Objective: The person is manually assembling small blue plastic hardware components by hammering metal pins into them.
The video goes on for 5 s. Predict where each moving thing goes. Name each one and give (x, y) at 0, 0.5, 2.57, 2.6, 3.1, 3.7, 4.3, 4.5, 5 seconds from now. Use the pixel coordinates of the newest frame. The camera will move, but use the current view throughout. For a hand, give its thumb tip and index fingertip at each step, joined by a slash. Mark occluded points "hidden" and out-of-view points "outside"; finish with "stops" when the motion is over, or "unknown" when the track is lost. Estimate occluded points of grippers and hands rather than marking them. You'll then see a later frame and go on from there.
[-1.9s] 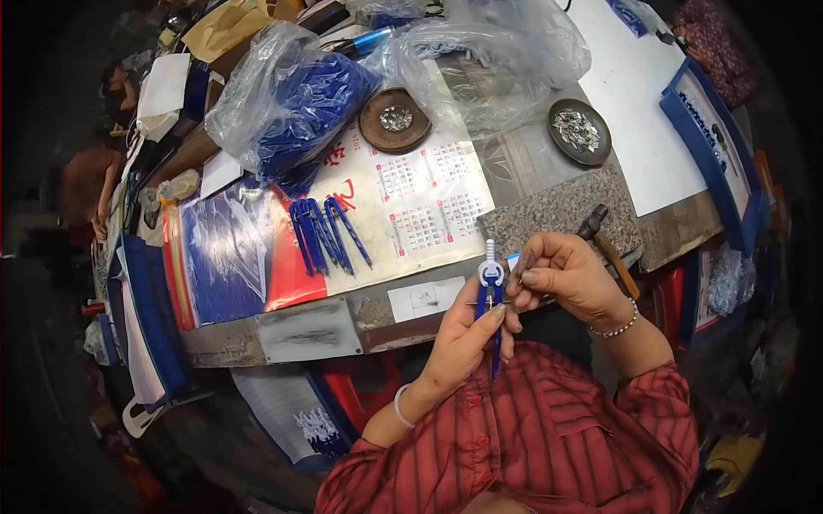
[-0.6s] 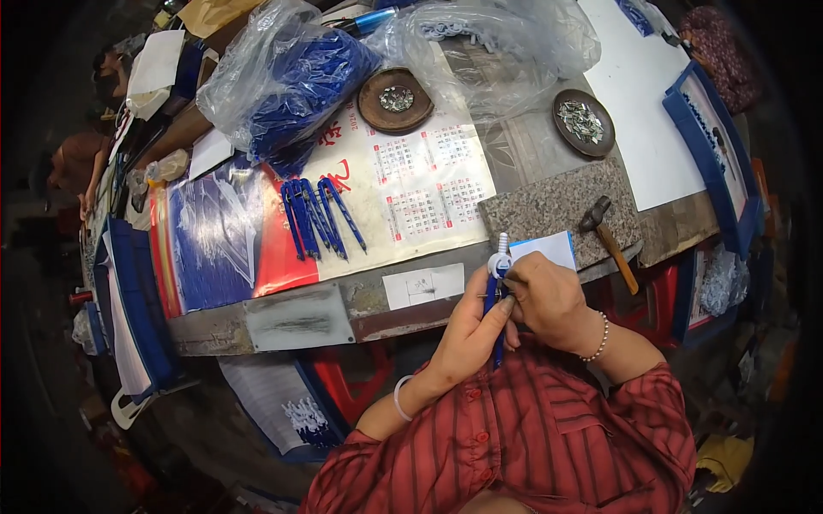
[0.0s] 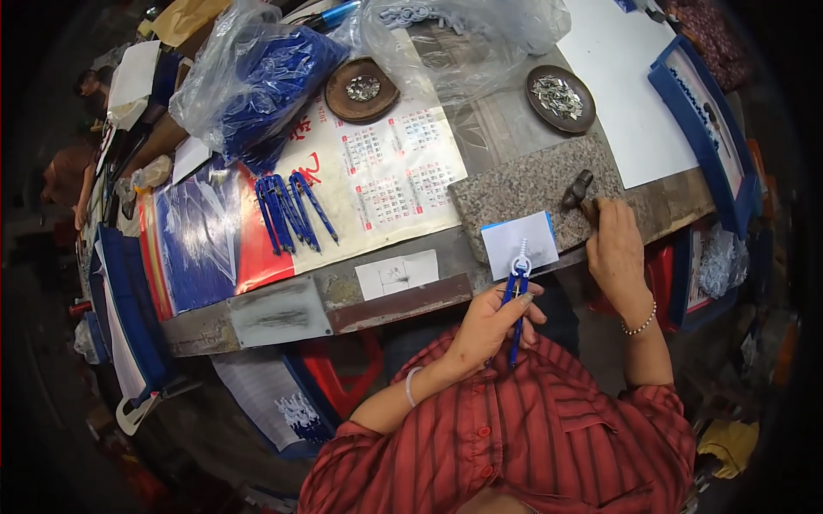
blue drawing compass with white head: (517, 296) (514, 288) (517, 282) (516, 286) (516, 287) (478, 289) (380, 322) (365, 337) (292, 428)
small hammer with wooden handle: (588, 208) (564, 285) (566, 277) (572, 283) (586, 210) (593, 214) stops
left hand: (526, 295)/(538, 292) (521, 287)/(533, 284) (522, 285)/(534, 294) (523, 287)/(534, 288) (523, 288)/(535, 282) (477, 325)/(488, 298) (378, 360)/(376, 339) (364, 371)/(364, 355) (298, 444)/(295, 438)
right hand: (603, 231)/(604, 201) (567, 304)/(561, 265) (570, 303)/(566, 257) (573, 306)/(571, 260) (594, 231)/(591, 198) (481, 353)/(475, 341) (400, 371)/(402, 361) (391, 378)/(393, 365) (395, 385)/(391, 370)

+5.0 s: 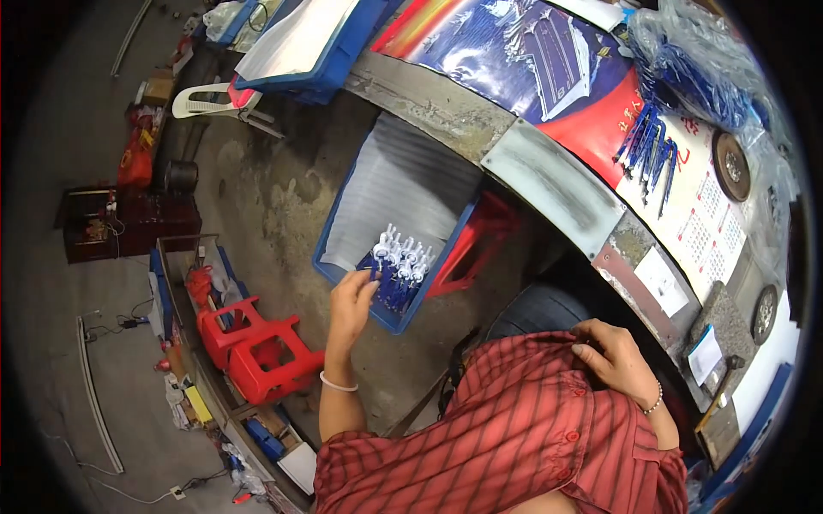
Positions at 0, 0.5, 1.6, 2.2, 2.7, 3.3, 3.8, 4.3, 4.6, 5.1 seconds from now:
blue drawing compass legs: (634, 135) (634, 135) (634, 135) (634, 135) (628, 132) (651, 154) (659, 303) (660, 324) (667, 325) (676, 327)
left hand: (376, 283)/(377, 275) (399, 296)/(397, 289) (396, 297)/(387, 297) (541, 225)/(544, 201) (621, 129)/(625, 97) (645, 165)/(639, 128) (658, 310)/(668, 266) (655, 335)/(666, 307) (661, 337)/(673, 314) (668, 334)/(677, 321)
right hand: (578, 348)/(581, 333) (576, 354)/(579, 337) (570, 350)/(577, 335) (569, 347)/(580, 336) (588, 349)/(597, 332) (641, 339)/(648, 313) (662, 330)/(657, 322) (665, 344)/(661, 338) (670, 345)/(666, 338) (680, 347)/(676, 339)

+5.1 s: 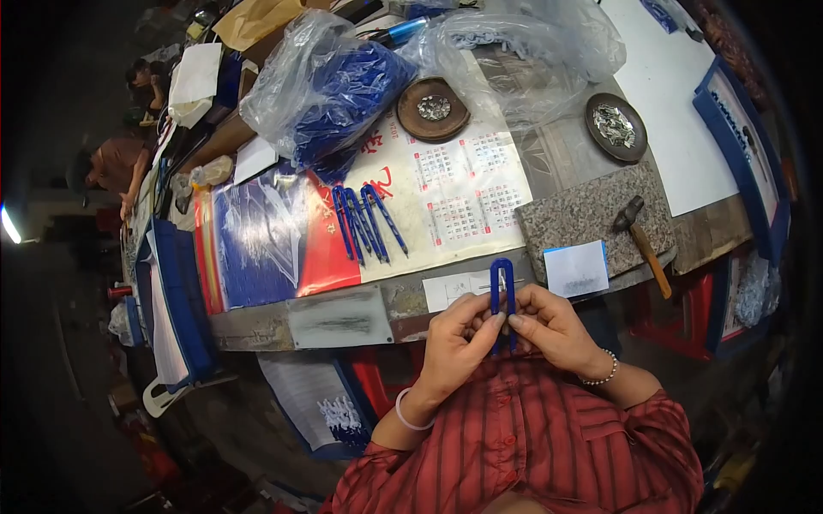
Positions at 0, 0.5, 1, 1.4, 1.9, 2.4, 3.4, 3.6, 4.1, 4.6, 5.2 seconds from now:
blue drawing compass legs: (503, 303) (503, 294) (490, 291) (465, 305) (439, 317) (451, 323) (486, 320) (494, 329) (490, 316) (506, 329) (517, 333)
white plastic compass head: hidden hidden hidden hidden hidden hidden (516, 320) (515, 327) (527, 324) (555, 279) (546, 291)
left hand: (497, 319)/(499, 297) (498, 309)/(503, 289) (501, 297)/(509, 277) (470, 289)/(487, 284) (443, 306)/(455, 288) (462, 317)/(472, 299) (515, 328)/(511, 299) (519, 335)/(518, 310) (514, 317)/(513, 295) (515, 320)/(522, 296) (529, 331)/(535, 306)
right hand: (514, 320)/(508, 315) (514, 313)/(510, 310) (502, 310)/(500, 308) (490, 334)/(484, 324) (531, 106)/(528, 98) (488, 49)/(495, 48) (521, 328)/(519, 329) (522, 330)/(514, 328) (533, 326)/(525, 311) (570, 258)/(557, 261) (554, 267)/(543, 276)

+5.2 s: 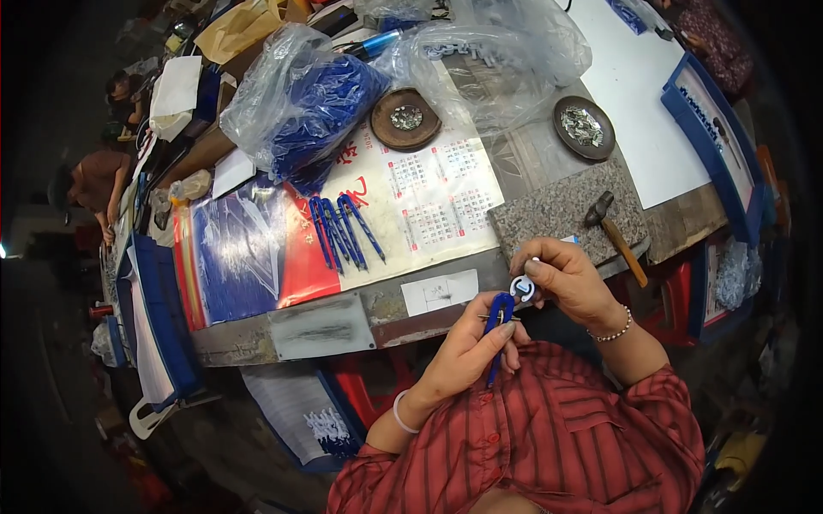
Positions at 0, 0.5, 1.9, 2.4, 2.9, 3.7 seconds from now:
right hand: (529, 263)/(518, 272) (528, 262)/(516, 273) (515, 268)/(507, 278) stops

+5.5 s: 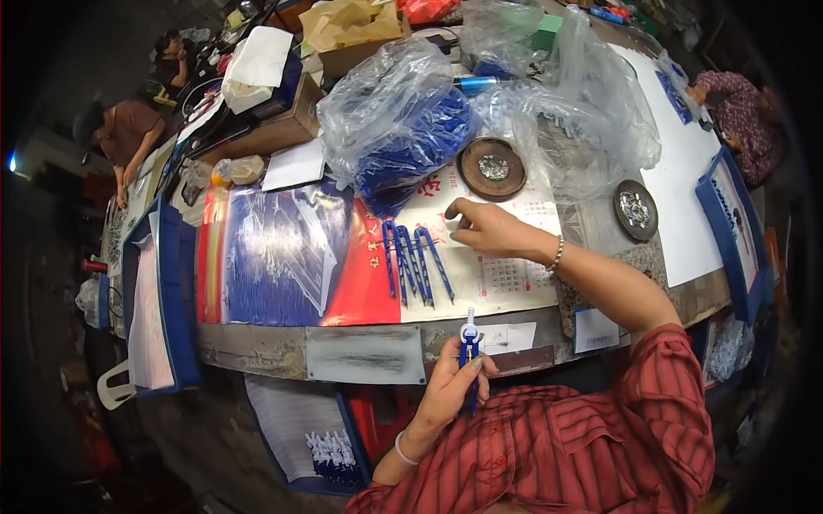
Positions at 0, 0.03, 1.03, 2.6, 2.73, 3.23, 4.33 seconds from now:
blue drawing compass legs: (469, 364) (469, 364) (473, 357) (524, 368) (526, 367) (543, 359) (548, 365)
white plastic compass head: (469, 332) (470, 332) (473, 326) (528, 333) (531, 333) (548, 326) (555, 331)
small metal pin: hidden hidden hidden hidden (641, 203) (639, 287) (589, 341)
left hand: (476, 360)/(477, 343) (476, 360)/(477, 343) (482, 355)/(485, 334) (534, 364)/(533, 347) (536, 364)/(536, 346) (552, 359)/(554, 336) (557, 362)/(557, 344)
right hand: (459, 233)/(455, 217) (455, 237)/(451, 220) (616, 179)/(614, 180) (642, 208)/(642, 205) (644, 207)/(645, 207) (648, 275)/(654, 271) (594, 342)/(589, 334)

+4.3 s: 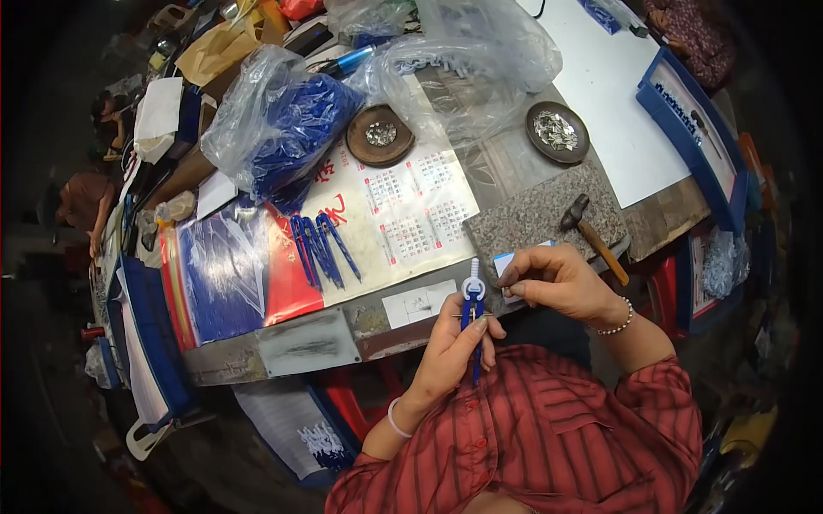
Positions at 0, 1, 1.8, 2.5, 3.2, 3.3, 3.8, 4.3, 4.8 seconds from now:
blue drawing compass legs: (473, 324) (470, 321) (468, 319) (446, 307) (445, 310) (450, 310) (470, 318) stops
white plastic compass head: (473, 287) (471, 285) (464, 281) (434, 278) (433, 281) (440, 281) (465, 283) (468, 283) (473, 282)
small metal pin: (507, 292) (484, 293) (476, 299) (481, 292) (485, 287) (486, 288) (470, 290) hidden hidden
left hand: (480, 320)/(482, 300) (480, 315)/(481, 295) (476, 312)/(473, 291) (454, 305)/(448, 283) (454, 307)/(445, 284) (459, 308)/(451, 285) (480, 312)/(474, 291) (484, 314)/(479, 292) (482, 317)/(472, 289)
right hand: (514, 292)/(505, 284) (493, 295)/(485, 283) (487, 296)/(466, 284) (492, 302)/(476, 280) (493, 292)/(486, 275) (495, 291)/(489, 280) (479, 294)/(478, 288) (478, 294)/(478, 285) (476, 301)/(480, 271)

